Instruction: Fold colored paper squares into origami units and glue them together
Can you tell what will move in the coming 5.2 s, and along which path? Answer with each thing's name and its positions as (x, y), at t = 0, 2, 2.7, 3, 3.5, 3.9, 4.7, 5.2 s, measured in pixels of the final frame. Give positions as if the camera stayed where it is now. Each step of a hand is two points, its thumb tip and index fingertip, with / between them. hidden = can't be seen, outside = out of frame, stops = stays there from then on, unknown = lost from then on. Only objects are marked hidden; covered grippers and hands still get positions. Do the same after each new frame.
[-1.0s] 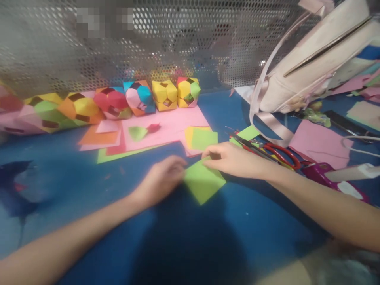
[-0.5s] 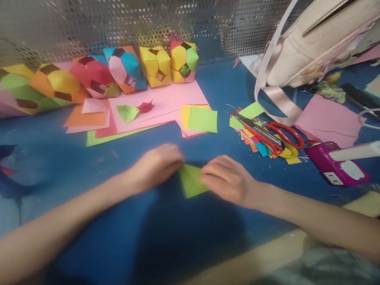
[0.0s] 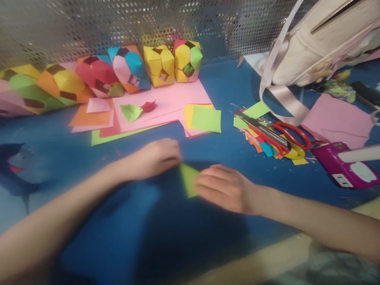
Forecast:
lime green origami paper square: (191, 180) (198, 183) (191, 173) (200, 181) (197, 172) (199, 182) (203, 169) (204, 165)
left hand: (180, 161)/(180, 167) (189, 176)/(192, 181) (190, 202)/(200, 193) (183, 189)/(184, 186) (196, 194)/(198, 190) (180, 171)/(184, 167) (189, 165)/(185, 170) (183, 156)/(185, 161)
right hand: (201, 194)/(198, 193) (208, 211)/(203, 203) (221, 206)/(207, 192) (233, 207)/(221, 199) (222, 188)/(221, 197) (222, 187)/(226, 187) (208, 163)/(208, 136) (215, 156)/(208, 134)

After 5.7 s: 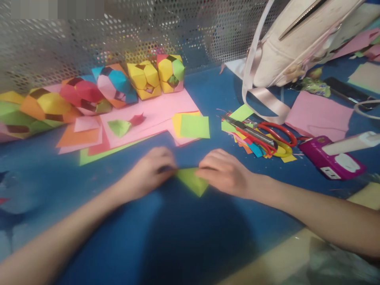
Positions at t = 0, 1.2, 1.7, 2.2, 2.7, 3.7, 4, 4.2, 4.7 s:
lime green origami paper square: (194, 180) (193, 180) (193, 180) (194, 180) (197, 180) (200, 179) (199, 179) (200, 179) (199, 169)
left hand: (174, 168)/(177, 173) (174, 169)/(176, 175) (174, 169)/(176, 175) (174, 168)/(177, 174) (177, 174)/(186, 172) (190, 191)/(188, 190) (184, 185)/(180, 188) (183, 182)/(187, 169) (184, 175)/(185, 177)
right hand: (203, 171)/(199, 177) (204, 188)/(209, 190) (206, 192)/(209, 193) (211, 198)/(199, 191) (211, 202)/(199, 192) (224, 187)/(211, 175) (231, 179)/(227, 179) (227, 165)/(222, 168) (207, 165)/(204, 138)

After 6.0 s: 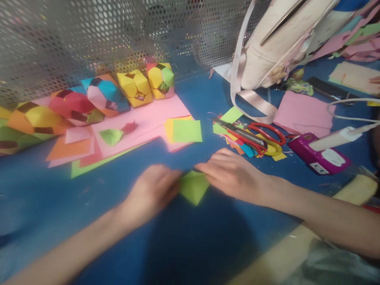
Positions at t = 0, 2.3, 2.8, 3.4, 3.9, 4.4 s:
lime green origami paper square: (194, 187) (178, 174) (177, 175) (174, 171) (173, 169) (175, 171)
left hand: (177, 185)/(182, 176) (174, 173)/(175, 165) (173, 172)/(175, 163) (170, 169)/(171, 160) (165, 164)/(169, 159) (170, 170)/(171, 160)

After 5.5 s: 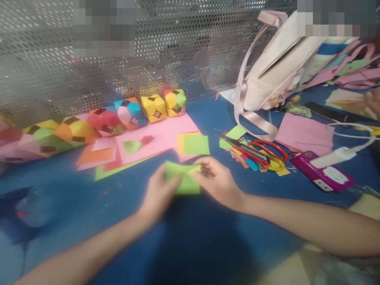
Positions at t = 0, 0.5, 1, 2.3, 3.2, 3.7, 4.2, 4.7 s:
lime green origami paper square: (185, 177) (186, 179) (192, 188) stops
left hand: (182, 175)/(180, 169) (179, 174)/(181, 171) (187, 181)/(192, 183) (185, 182)/(188, 185) (181, 184)/(191, 183) (187, 181)/(192, 184) (186, 184)/(191, 185) (185, 178)/(194, 181)
right hand: (194, 173)/(193, 167) (195, 172)/(195, 164) (193, 174)/(194, 178) (194, 179)/(194, 181) (198, 179)/(191, 186) (199, 184)/(191, 187) (195, 182)/(194, 183) (195, 178)/(196, 184)

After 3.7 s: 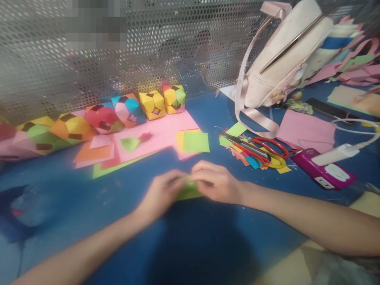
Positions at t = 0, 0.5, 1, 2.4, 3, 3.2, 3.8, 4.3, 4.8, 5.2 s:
right hand: (199, 181)/(190, 185) (194, 179)/(194, 180) (195, 176)/(195, 182) (196, 175)/(192, 179) (196, 175)/(190, 179) (196, 175)/(190, 179) (197, 174)/(193, 180) (197, 174)/(192, 180) (196, 174)/(192, 180) (195, 177)/(191, 180)

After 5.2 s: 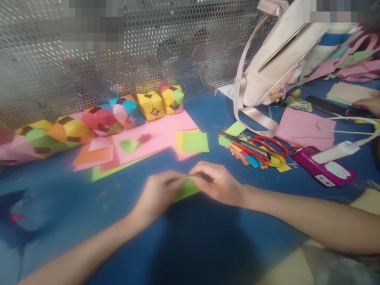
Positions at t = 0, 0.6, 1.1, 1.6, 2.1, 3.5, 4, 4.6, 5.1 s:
left hand: (184, 180)/(190, 182) (184, 181)/(187, 186) (185, 181)/(190, 187) (184, 183)/(189, 186) (182, 181)/(188, 180) (182, 180)/(185, 183) (181, 182)/(178, 182) (181, 182)/(178, 183) (180, 183)/(178, 185)
right hand: (194, 178)/(191, 181) (194, 177)/(193, 181) (194, 178)/(194, 185) (194, 179)/(194, 186) (195, 176)/(193, 182) (193, 176)/(191, 180) (191, 177)/(188, 168) (193, 176)/(194, 179) (196, 179)/(193, 184)

